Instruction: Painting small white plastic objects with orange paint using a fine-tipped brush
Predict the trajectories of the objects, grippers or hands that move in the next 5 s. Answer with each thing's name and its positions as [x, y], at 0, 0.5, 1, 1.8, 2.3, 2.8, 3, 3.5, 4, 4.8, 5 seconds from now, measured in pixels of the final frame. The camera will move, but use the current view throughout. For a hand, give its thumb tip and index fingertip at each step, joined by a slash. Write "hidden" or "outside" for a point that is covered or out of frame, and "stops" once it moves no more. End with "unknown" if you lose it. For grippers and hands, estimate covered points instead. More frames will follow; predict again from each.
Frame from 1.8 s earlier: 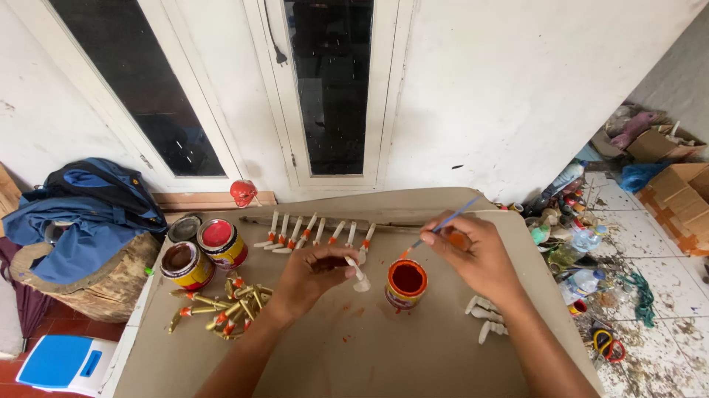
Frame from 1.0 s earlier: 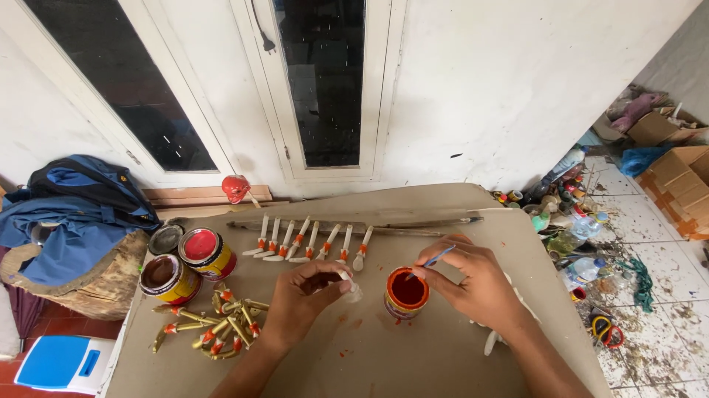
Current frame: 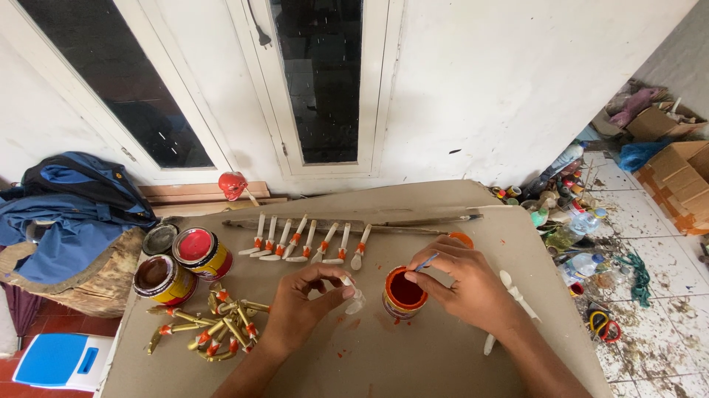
blue-handled fine paintbrush: [422, 265] [445, 245] [449, 252] [428, 282] [421, 286] [420, 286] [422, 284] [427, 281] [420, 287] stops
left hand: [352, 289]/[348, 278] [352, 289]/[345, 282] [350, 289]/[343, 285] [350, 288]/[337, 291] stops
right hand: [407, 275]/[410, 271] [436, 252]/[437, 249] [441, 258]/[436, 254] [406, 292]/[416, 288] [401, 297]/[409, 293] [400, 297]/[408, 293] [404, 294]/[411, 289] [406, 288]/[415, 288] [400, 298]/[408, 294] stops

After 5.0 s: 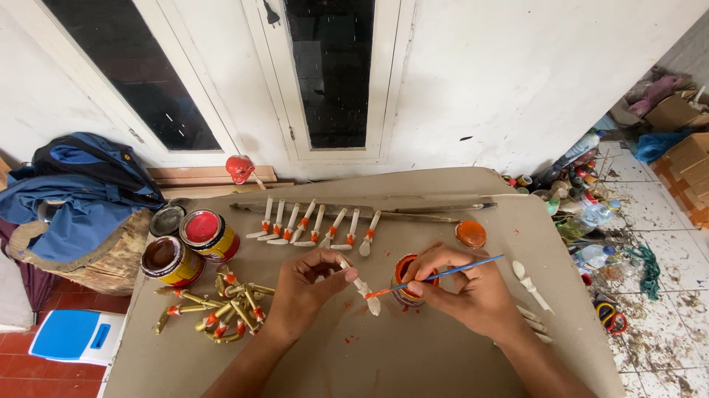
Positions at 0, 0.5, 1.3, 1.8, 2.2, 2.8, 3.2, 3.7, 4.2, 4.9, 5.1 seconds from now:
left hand: [356, 272]/[347, 277] [356, 271]/[350, 274] [355, 271]/[350, 274] [352, 271]/[350, 271] [350, 270]/[353, 267] [349, 270]/[353, 263] [354, 272]/[352, 269] [353, 271]/[350, 270] [354, 272]/[348, 274] stops

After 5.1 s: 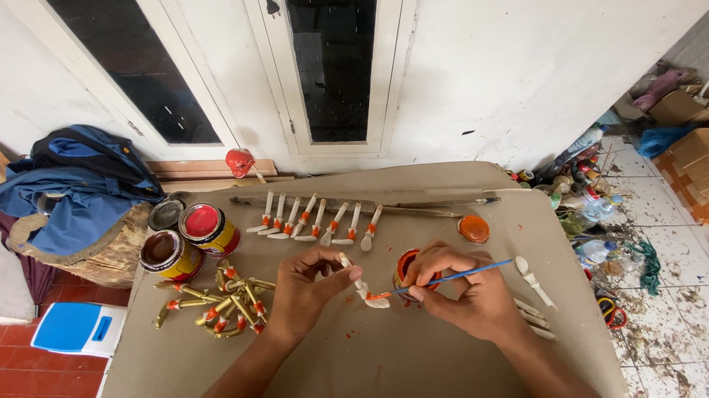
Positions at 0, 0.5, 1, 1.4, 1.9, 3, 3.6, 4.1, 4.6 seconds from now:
blue-handled fine paintbrush: [440, 280] [441, 276] [441, 278] [443, 277] [441, 277] [444, 273] [446, 272] [451, 267] [445, 269]
left hand: [360, 271]/[349, 273] [359, 269]/[348, 271] [359, 271]/[348, 271] [359, 272]/[348, 272] [359, 272]/[348, 272] [358, 270]/[350, 270] [358, 271]/[354, 267] [356, 270]/[355, 266] [350, 268]/[353, 255]
right hand: [409, 289]/[421, 287] [414, 285]/[426, 281] [412, 285]/[423, 284] [415, 287]/[429, 284] [414, 285]/[427, 283] [416, 283]/[428, 280] [420, 281]/[431, 278] [425, 272]/[437, 272] [424, 281]/[433, 277]

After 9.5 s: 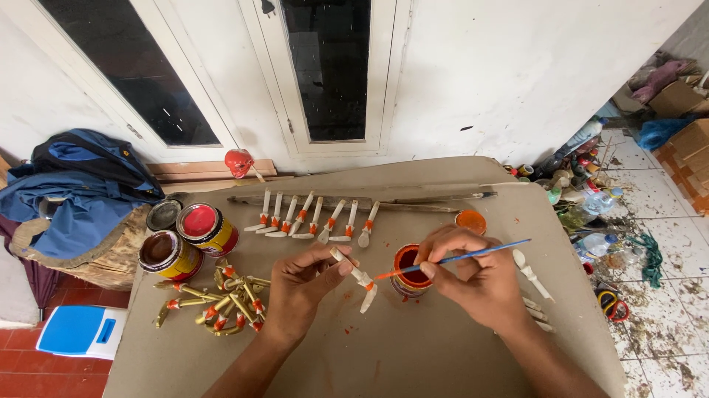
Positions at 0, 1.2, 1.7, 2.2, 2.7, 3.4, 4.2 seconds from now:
blue-handled fine paintbrush: [452, 259] [449, 260] [446, 268] [451, 261] [471, 241] [431, 248] [486, 218]
right hand: [422, 265]/[433, 262] [417, 265]/[428, 263] [417, 272]/[429, 272] [421, 267]/[432, 267] [440, 251]/[441, 243] [415, 257]/[420, 252] [469, 223]/[468, 222]

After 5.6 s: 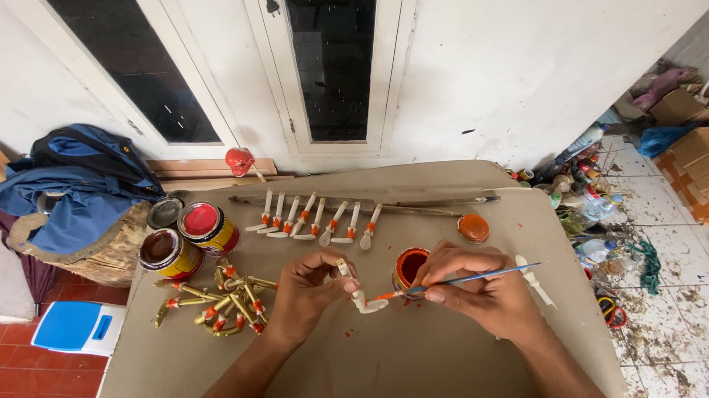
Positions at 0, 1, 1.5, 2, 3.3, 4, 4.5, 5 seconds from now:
blue-handled fine paintbrush: [456, 281] [450, 284] [450, 287] [449, 293] [447, 298] [443, 303] [437, 305] [434, 304]
right hand: [427, 292]/[426, 286] [406, 291]/[418, 289] [406, 292]/[417, 290] [401, 299]/[413, 297] [399, 298]/[410, 299] [396, 298]/[409, 301] [389, 303]/[403, 306] [390, 298]/[403, 302]

